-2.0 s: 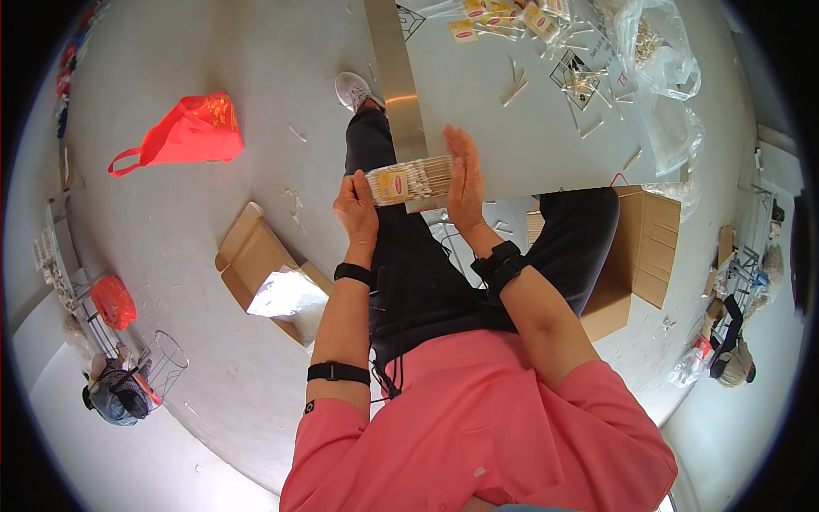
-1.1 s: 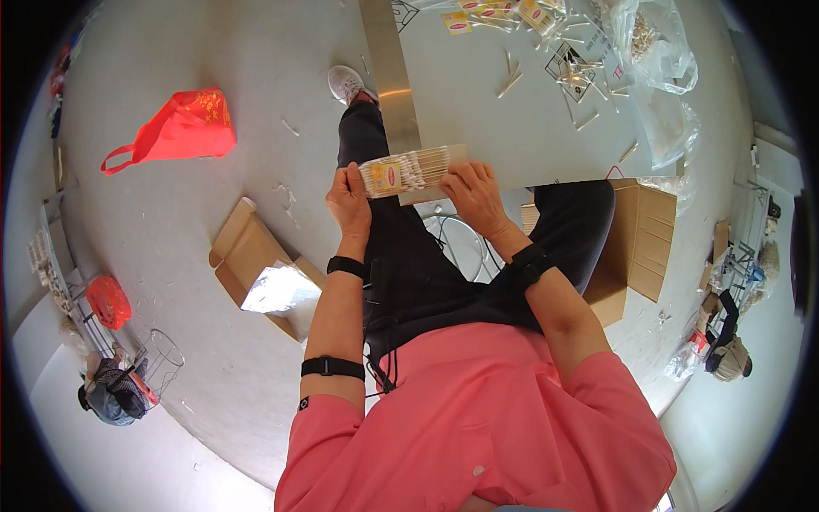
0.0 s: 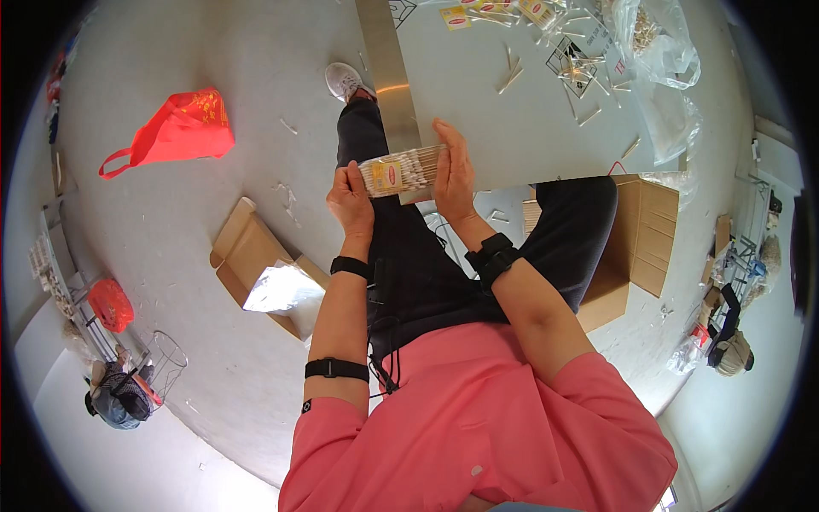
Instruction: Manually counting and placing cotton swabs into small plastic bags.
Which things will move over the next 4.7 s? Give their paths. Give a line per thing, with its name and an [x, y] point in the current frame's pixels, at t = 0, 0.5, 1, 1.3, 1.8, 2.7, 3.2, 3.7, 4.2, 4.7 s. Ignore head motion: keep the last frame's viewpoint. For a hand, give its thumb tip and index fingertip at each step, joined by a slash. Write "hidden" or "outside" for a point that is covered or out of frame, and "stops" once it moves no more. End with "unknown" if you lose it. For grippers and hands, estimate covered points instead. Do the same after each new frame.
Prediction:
small cotton swab bag with yellow label: [388, 174] [391, 174] [393, 175] [388, 175] [361, 182] [472, 174] [500, 174] [496, 158] [504, 164] [517, 168]
bunch of wooden cotton swabs: [418, 168] [410, 170] [406, 172] [398, 173] hidden hidden hidden hidden hidden hidden
left hand: [354, 162]/[357, 178] [353, 162]/[357, 179] [354, 164]/[358, 182] [351, 164]/[357, 173] [368, 179]/[370, 172] [459, 187]/[469, 145] [509, 189]/[518, 165] [492, 150]/[498, 148] [507, 159]/[506, 151] [517, 167]/[518, 154]
right hand: [447, 150]/[438, 126] [440, 149]/[429, 128] [445, 152]/[438, 127] [443, 153]/[438, 130] [383, 171]/[376, 147] [498, 207]/[502, 181] [527, 184]/[531, 174] [510, 168]/[516, 164] [518, 168]/[524, 165] [531, 171]/[538, 168]

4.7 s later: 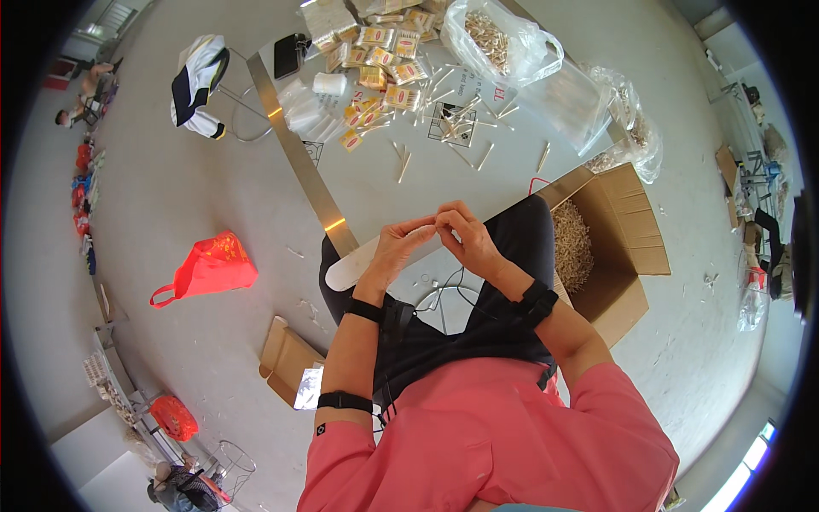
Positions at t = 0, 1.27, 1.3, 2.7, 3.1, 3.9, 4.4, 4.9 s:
small cotton swab bag with yellow label: [431, 233] [435, 252] [433, 252] [442, 293] [440, 299] [435, 311] [421, 299] [420, 291]
left hand: [431, 232]/[436, 220] [424, 239]/[424, 209] [426, 241]/[425, 210] [459, 309]/[468, 289] [455, 306]/[465, 293] [454, 319]/[462, 297] [442, 312]/[447, 284] [420, 301]/[419, 293]
right hand: [441, 231]/[441, 226] [439, 230]/[437, 224] [440, 230]/[438, 225] [448, 302]/[430, 281] [449, 309]/[429, 291] [444, 325]/[420, 312] [441, 301]/[436, 298] [437, 286]/[437, 286]

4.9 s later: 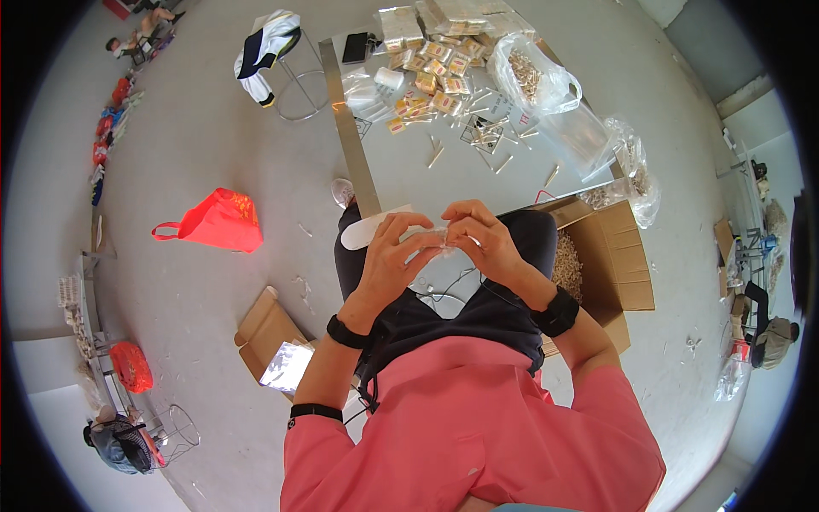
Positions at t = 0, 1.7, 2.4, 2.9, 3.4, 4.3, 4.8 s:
small cotton swab bag with yellow label: [436, 241] [418, 284] [438, 190] [439, 186] [432, 211] [431, 216] [427, 221]
left hand: [434, 252]/[436, 240] [352, 270]/[349, 253] [371, 285]/[373, 275] [378, 275]/[376, 259] [420, 222]/[425, 201] stops
right hand: [451, 241]/[452, 238] [441, 271]/[443, 270] [454, 198]/[460, 194] [460, 186]/[466, 186] [459, 210]/[453, 186] [449, 246]/[436, 186] [464, 244]/[450, 208]

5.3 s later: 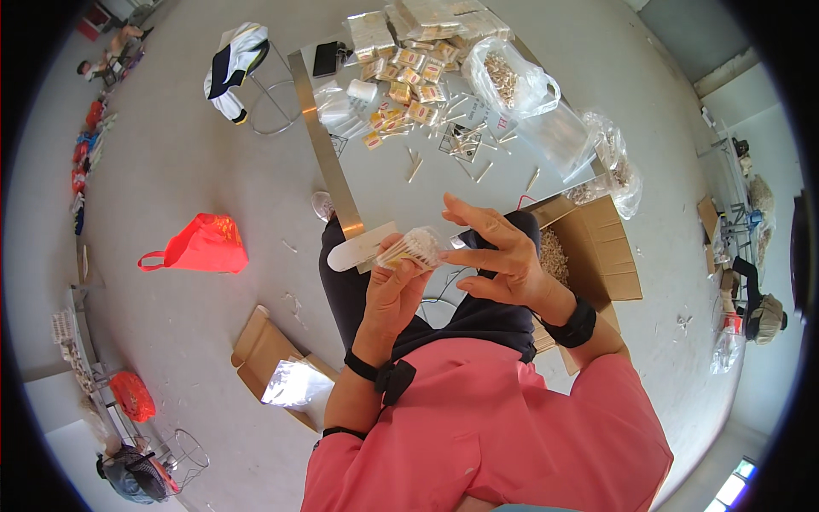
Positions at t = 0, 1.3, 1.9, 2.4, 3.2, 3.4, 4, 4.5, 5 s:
small cotton swab bag with yellow label: [411, 251] [417, 252] [423, 254] [425, 265] [433, 266] [437, 257] [430, 242] [403, 204] [404, 200]
left hand: [402, 267]/[402, 229] [400, 261]/[408, 230] [402, 262]/[416, 234] [407, 272]/[416, 239] [422, 254]/[424, 233] [423, 251]/[424, 232] [402, 220]/[400, 221] [394, 199]/[390, 198] [401, 194]/[400, 191]
right hand: [457, 290]/[451, 257] [454, 276]/[445, 244] [456, 280]/[448, 244] [449, 282]/[439, 245] [455, 232]/[449, 210] [438, 272]/[436, 243] [458, 247]/[448, 229] [476, 285]/[470, 283] [484, 267]/[483, 258]

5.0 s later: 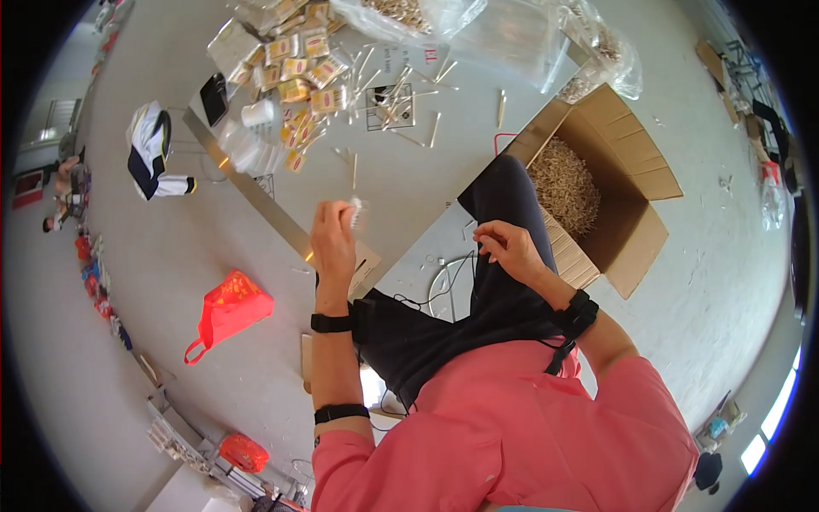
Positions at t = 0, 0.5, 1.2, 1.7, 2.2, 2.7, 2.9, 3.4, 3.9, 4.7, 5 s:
small cotton swab bag with yellow label: [356, 215] [401, 235] [419, 215] [391, 219] [372, 259] [348, 308] [355, 320] [358, 333] [371, 347] [375, 331] [385, 336]
left hand: [349, 211]/[346, 209] [390, 221]/[387, 219] [363, 244]/[365, 233] [409, 258]/[383, 225] [394, 286]/[380, 260] [359, 314]/[338, 291] [375, 321]/[352, 293] [358, 321]/[353, 308] [347, 330]/[343, 322] [400, 334]/[388, 310] [408, 328]/[398, 310]
right hand: [482, 241]/[477, 229] [401, 225]/[398, 218] [421, 188]/[429, 187] [411, 193]/[401, 213] [393, 234]/[392, 229] [363, 302]/[363, 296] [353, 313]/[342, 297] [345, 318]/[344, 313] [370, 324]/[370, 315] [390, 321]/[385, 315] [379, 328]/[370, 325]

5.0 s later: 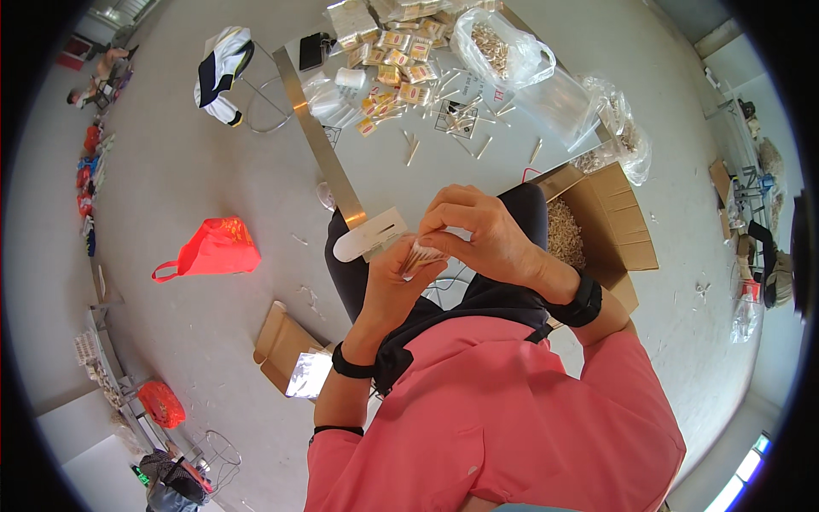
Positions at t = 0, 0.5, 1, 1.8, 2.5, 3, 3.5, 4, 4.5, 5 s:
small cotton swab bag with yellow label: [426, 257] [427, 247] [412, 87] hidden hidden hidden hidden hidden hidden hidden
small empty clear plastic bag: hidden hidden hidden hidden [328, 97] [332, 99] [333, 96] [377, 146] [373, 242] [366, 280]
left hand: [440, 264]/[437, 246] [436, 257]/[434, 242] [379, 239]/[378, 231] [376, 238]/[378, 231] [375, 238]/[378, 230] [374, 249]/[375, 242] [370, 245]/[372, 238] [370, 202]/[388, 190] [374, 249]/[383, 239] [374, 282]/[372, 275]
right hand: [432, 240]/[430, 232] [451, 232]/[457, 225] [427, 80]/[432, 83] [366, 120]/[366, 119] [362, 115]/[361, 110] [336, 86]/[328, 84] [335, 73]/[336, 75] [391, 127]/[389, 135] [393, 205]/[385, 209] [378, 268]/[380, 272]

